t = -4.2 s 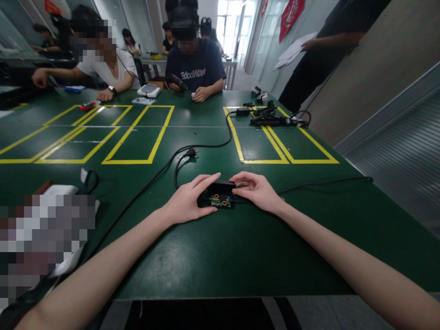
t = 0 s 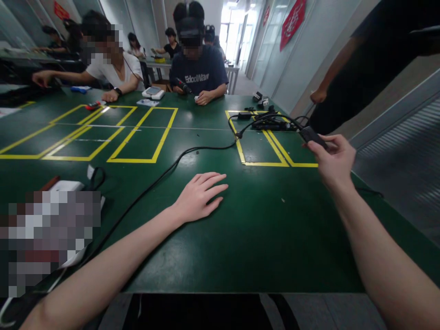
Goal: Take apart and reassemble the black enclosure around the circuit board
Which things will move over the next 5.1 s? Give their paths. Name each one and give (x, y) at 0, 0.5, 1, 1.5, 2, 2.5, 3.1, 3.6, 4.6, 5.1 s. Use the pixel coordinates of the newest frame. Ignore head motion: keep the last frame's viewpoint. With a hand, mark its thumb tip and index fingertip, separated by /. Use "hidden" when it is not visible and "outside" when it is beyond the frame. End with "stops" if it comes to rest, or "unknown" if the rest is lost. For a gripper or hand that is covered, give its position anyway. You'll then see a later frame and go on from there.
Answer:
green circuit board with black power cables: hidden hidden hidden hidden (307, 163) (298, 163) (287, 164) (229, 213) (228, 196) (227, 197)
black enclosure top half: (313, 138) (342, 142) (314, 155) (305, 161) (309, 154) hidden hidden (228, 199) (220, 182) (220, 182)
black enclosure bottom half: (311, 143) (333, 143) (313, 159) (304, 165) (303, 165) (293, 165) (281, 166) (232, 224) (225, 210) (225, 210)
left hand: (219, 198)/(226, 190) (219, 200)/(224, 194) (217, 201)/(222, 194) (206, 190)/(207, 182) (207, 192)/(208, 186) (207, 192)/(208, 186) (206, 192)/(208, 187) (222, 222)/(221, 204) (211, 201)/(209, 196) (216, 213)/(212, 193)
right hand: (304, 146)/(317, 145) (327, 151)/(341, 149) (304, 164)/(314, 161) (297, 169)/(303, 165) (313, 161)/(312, 158) unknown

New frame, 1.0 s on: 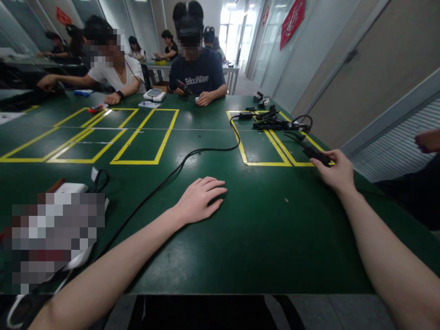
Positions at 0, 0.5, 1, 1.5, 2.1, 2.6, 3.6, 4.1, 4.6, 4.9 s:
green circuit board with black power cables: hidden hidden (310, 162) (301, 163) (290, 164) (232, 214) (231, 196) (230, 198) (229, 196) (228, 194)
black enclosure top half: (317, 155) (308, 161) (312, 154) hidden hidden (232, 200) (223, 183) stops
black enclosure bottom half: (316, 159) (306, 164) (306, 165) (296, 165) (283, 165) (236, 225) (229, 211) stops
left hand: (219, 202)/(225, 195) (209, 191)/(209, 183) (209, 193)/(210, 187) (209, 193)/(210, 187) (209, 193)/(210, 187) (226, 223)/(224, 205) (214, 202)/(212, 197) (219, 214)/(215, 194) (215, 206)/(214, 191) (217, 214)/(215, 192)
right hand: (307, 164)/(317, 160) (300, 169)/(306, 164) (316, 160)/(314, 157) unknown

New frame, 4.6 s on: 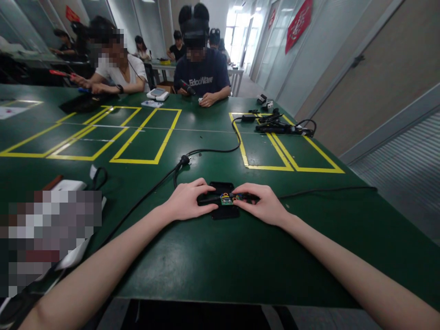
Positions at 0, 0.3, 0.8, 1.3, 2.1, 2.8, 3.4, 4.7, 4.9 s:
green circuit board with black power cables: (229, 199) (228, 197) (225, 200) (224, 199) (221, 196) (222, 196) (222, 205) (221, 198) (221, 198)
black enclosure bottom half: (226, 213) (226, 213) (226, 213) (226, 213) (224, 211) (222, 210) (222, 211) (221, 203) (221, 204)
left hand: (214, 208)/(213, 193) (216, 217)/(214, 194) (216, 209)/(215, 193) (211, 201)/(211, 199) (206, 199)/(206, 200) (206, 197)/(205, 200) (204, 206)/(207, 207) (205, 200)/(206, 204) (205, 198)/(206, 203)
right hand: (231, 203)/(229, 199) (230, 202)/(229, 198) (229, 206)/(228, 206) (229, 208)/(226, 207) (227, 221)/(226, 210) (239, 197)/(234, 199) (235, 207)/(233, 207) (231, 205)/(229, 202) (231, 206)/(229, 201)

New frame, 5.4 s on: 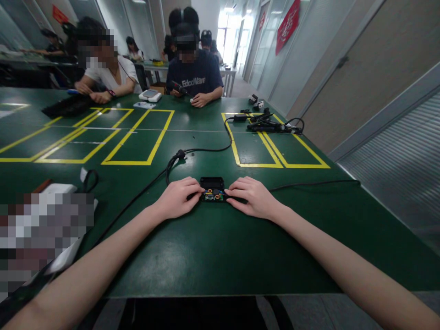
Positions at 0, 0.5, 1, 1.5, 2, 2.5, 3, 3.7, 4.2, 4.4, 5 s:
black enclosure top half: (212, 182) (212, 182) (214, 183) (216, 185) (213, 187) (215, 189) (214, 195) (217, 202) stops
black enclosure bottom half: (214, 200) (213, 201) (214, 202) (213, 203) (214, 203) (214, 205) (215, 203) (217, 209) stops
left hand: (197, 194)/(202, 196) (204, 205)/(207, 189) (203, 205)/(209, 191) (204, 205)/(207, 193) (204, 206)/(205, 196) (204, 205)/(198, 203) (204, 206)/(207, 195) (207, 210)/(211, 199) (214, 214)/(207, 210) (214, 215)/(207, 210) (215, 212)/(214, 200)
right hand: (224, 202)/(222, 200) (224, 194)/(218, 187) (225, 191)/(219, 191) (225, 191)/(229, 190) (223, 191)/(221, 188) (223, 195)/(223, 191) (224, 202)/(222, 198) (222, 209)/(217, 199) (219, 213)/(218, 207) (218, 215)/(216, 205) (219, 212)/(215, 202)

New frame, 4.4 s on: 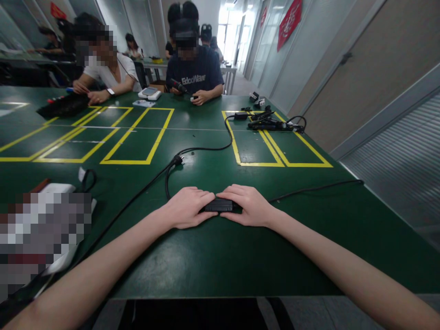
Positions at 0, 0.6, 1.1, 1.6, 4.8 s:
black enclosure top half: (219, 204) (220, 204) (223, 213) (303, 143) hidden
black enclosure bottom half: (219, 211) (220, 210) (223, 221) (298, 145) hidden
left hand: (215, 214)/(207, 209) (215, 212)/(215, 199) (217, 220)/(215, 207) (207, 210)/(216, 201) (209, 210)/(213, 207)
right hand: (218, 214)/(216, 204) (220, 212)/(215, 201) (219, 227)/(227, 215) (295, 145)/(310, 150) unknown

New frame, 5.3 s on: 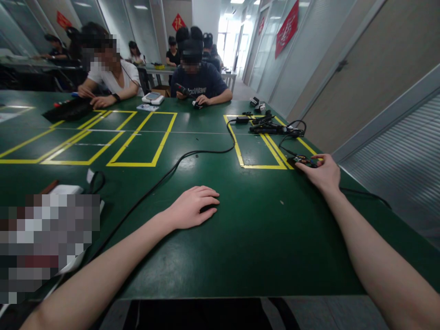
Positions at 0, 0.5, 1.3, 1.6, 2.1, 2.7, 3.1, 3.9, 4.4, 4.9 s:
green circuit board with black power cables: (305, 161) (282, 177) (226, 214) (226, 205) (228, 197) (218, 197) stops
black enclosure top half: hidden hidden (225, 202) (218, 191) (214, 181) (214, 182) (214, 182) (215, 181) (219, 183) (219, 183)
black enclosure bottom half: (296, 163) (276, 181) (227, 224) (225, 219) (224, 216) (223, 216) (221, 215) (220, 215) (220, 214) (220, 209)
left hand: (214, 211)/(217, 209) (213, 212)/(218, 209) (222, 228)/(222, 210) (216, 213)/(217, 200) (210, 202)/(213, 190) (206, 200)/(204, 202) (200, 201)/(197, 203) (202, 203)/(211, 189) (202, 202)/(210, 191) (199, 201)/(201, 202)

